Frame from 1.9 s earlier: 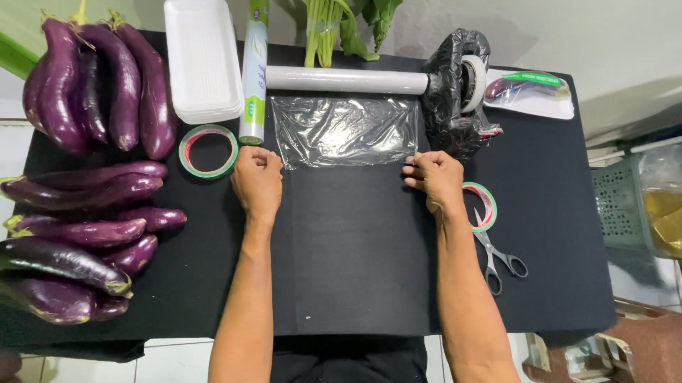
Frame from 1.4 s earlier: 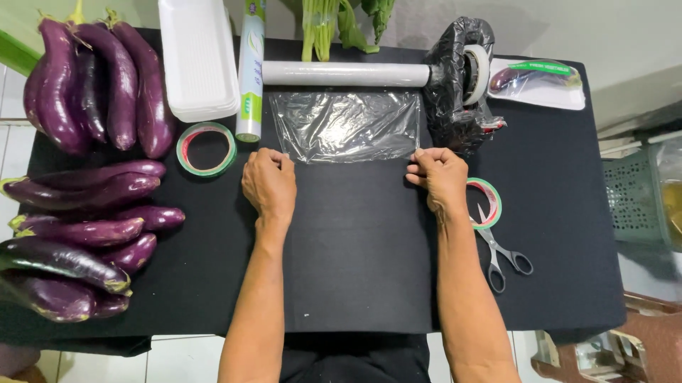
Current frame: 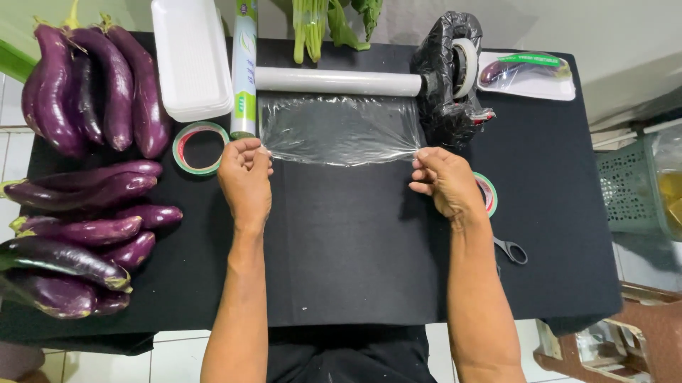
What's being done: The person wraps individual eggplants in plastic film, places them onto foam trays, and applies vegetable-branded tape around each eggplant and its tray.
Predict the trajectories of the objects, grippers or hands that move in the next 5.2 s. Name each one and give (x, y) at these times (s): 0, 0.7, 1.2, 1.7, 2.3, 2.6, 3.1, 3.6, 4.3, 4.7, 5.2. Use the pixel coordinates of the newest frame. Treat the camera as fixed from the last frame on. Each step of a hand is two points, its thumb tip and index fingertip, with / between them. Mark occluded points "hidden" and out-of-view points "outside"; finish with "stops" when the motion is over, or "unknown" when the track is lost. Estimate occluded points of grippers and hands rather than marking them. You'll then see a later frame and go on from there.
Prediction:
roll of clear plastic film: (339, 101) (348, 154) (345, 169) (346, 209) (349, 242) (350, 245) (348, 252) (348, 252) (338, 199) (339, 174) (342, 185)
left hand: (261, 151)/(258, 144) (242, 61)/(236, 43) (255, 240)/(252, 227) (265, 300)/(262, 292) (271, 322)/(270, 319) (271, 328)/(269, 325) (268, 329)/(263, 328) (376, 370)/(406, 316) (375, 374)/(406, 317) (374, 374)/(406, 316) (380, 344)/(400, 294)
right hand: (418, 154)/(415, 154) (492, 89)/(494, 94) (454, 223)/(452, 232) (429, 289)/(428, 294) (423, 311)/(432, 323) (424, 315)/(432, 330) (423, 318)/(435, 334) (434, 308)/(430, 304) (330, 172)/(351, 133) (338, 112)/(357, 86) (346, 207)/(350, 177)

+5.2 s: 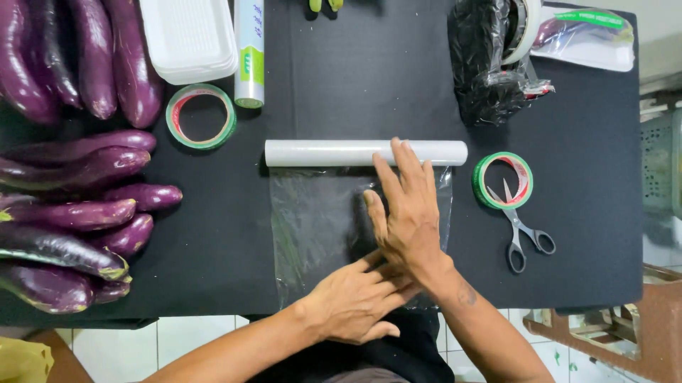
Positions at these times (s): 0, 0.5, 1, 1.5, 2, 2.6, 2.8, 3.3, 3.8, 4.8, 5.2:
roll of clear plastic film: (362, 162) (355, 136) (350, 141) (347, 146) (353, 136) (349, 136) (348, 136) (352, 138) (360, 156) (362, 156) (362, 151)
left hand: (400, 334)/(423, 283) (384, 308)/(411, 259) (384, 310)/(411, 261) (384, 310)/(412, 260) (384, 311)/(412, 261) (385, 310)/(413, 262) (385, 310)/(413, 260) (383, 311)/(415, 260) (282, 272)/(268, 269) (287, 299)/(271, 271) (272, 285)/(256, 261)
right hand: (370, 191)/(377, 157) (334, 131)/(361, 90) (364, 0)/outside (343, 111)/(365, 67) (334, 29)/outside (345, 78)/(367, 38) (342, 65)/(364, 26) (351, 62)/(370, 21) (461, 251)/(459, 250) (439, 290)/(445, 281) (448, 280)/(443, 288)

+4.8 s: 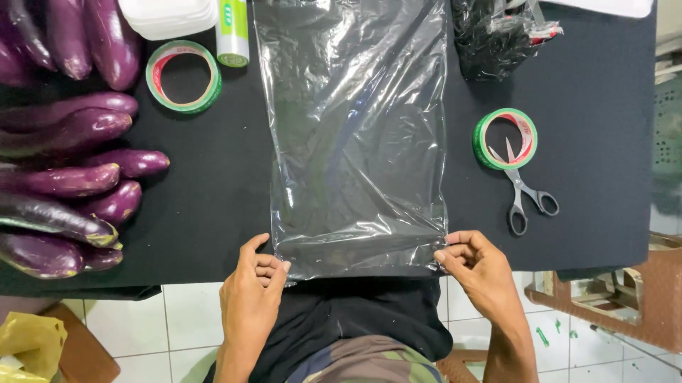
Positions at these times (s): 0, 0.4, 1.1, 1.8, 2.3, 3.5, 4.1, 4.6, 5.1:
white foam tray: (168, 11) (168, 11) outside (230, 153) (234, 163) (225, 165) (206, 185) (205, 246) (209, 242)
dark purple curved eggplant: (51, 219) (51, 219) (51, 219) (51, 219) (55, 214) (211, 162) (194, 184) (194, 246) (197, 241)
left hand: (283, 264)/(267, 238) (267, 251)/(251, 227) outside (254, 217)/(183, 182) (21, 230)/(40, 188) (214, 203)/(164, 186) (200, 231)/(181, 195) (189, 282)/(168, 239) (192, 269)/(163, 235)
right hand: (438, 253)/(444, 245) (448, 243)/(443, 251) (465, 229)/(452, 247) (472, 221)/(454, 244) (474, 220)/(454, 245) (475, 221)/(453, 240) (480, 220)/(459, 237) (447, 255)/(449, 259) (446, 250)/(441, 256)

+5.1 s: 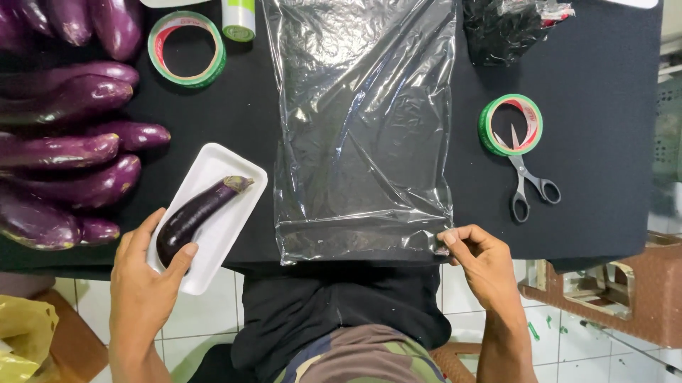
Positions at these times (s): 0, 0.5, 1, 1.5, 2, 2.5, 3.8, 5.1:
roll of clear plastic film: (364, 112) (362, 107) (367, 102) (367, 82) (366, 33) (368, 23) (374, 5) outside
white foam tray: (208, 218) (204, 212) (204, 212) (204, 212) (204, 212) (204, 212) (361, 135) (361, 137)
dark purple curved eggplant: (196, 213) (188, 212) (188, 212) (188, 212) (188, 212) (188, 212) (375, 128) (362, 128)
left hand: (189, 245)/(160, 210) (246, 246)/(178, 201) (293, 251)/(294, 258) (281, 199)/(284, 200) (291, 59)/(288, 68) (258, 186)/(193, 112) (362, 180)/(391, 115) (280, 77)/(294, 75)
right hand: (446, 234)/(441, 240) (447, 229)/(444, 238) (456, 225)/(452, 235) (497, 191)/(487, 204) (502, 101)/(489, 117) (509, 36)/(481, 43) outside (547, 70)/(518, 83)

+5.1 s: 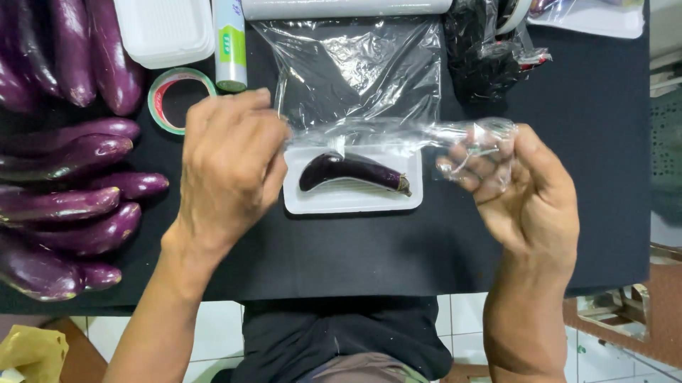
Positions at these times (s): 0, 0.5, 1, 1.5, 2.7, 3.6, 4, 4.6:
roll of clear plastic film: (357, 69) (355, 138) (355, 135) (351, 142) (352, 148) (349, 147) (350, 145) (347, 139)
left hand: (265, 142)/(277, 141) (294, 281)/(300, 286) (268, 274)/(260, 256) (270, 259)/(277, 260) (258, 299)/(262, 298) (268, 301)/(262, 297) (260, 237)/(254, 220) (268, 178)/(261, 159)
right hand: (520, 129)/(491, 142) (456, 269)/(450, 284) (445, 266)/(443, 275) (449, 263)/(447, 272) (437, 288)/(437, 285) (435, 285)/(440, 288) (452, 230)/(454, 221) (430, 161)/(433, 172)

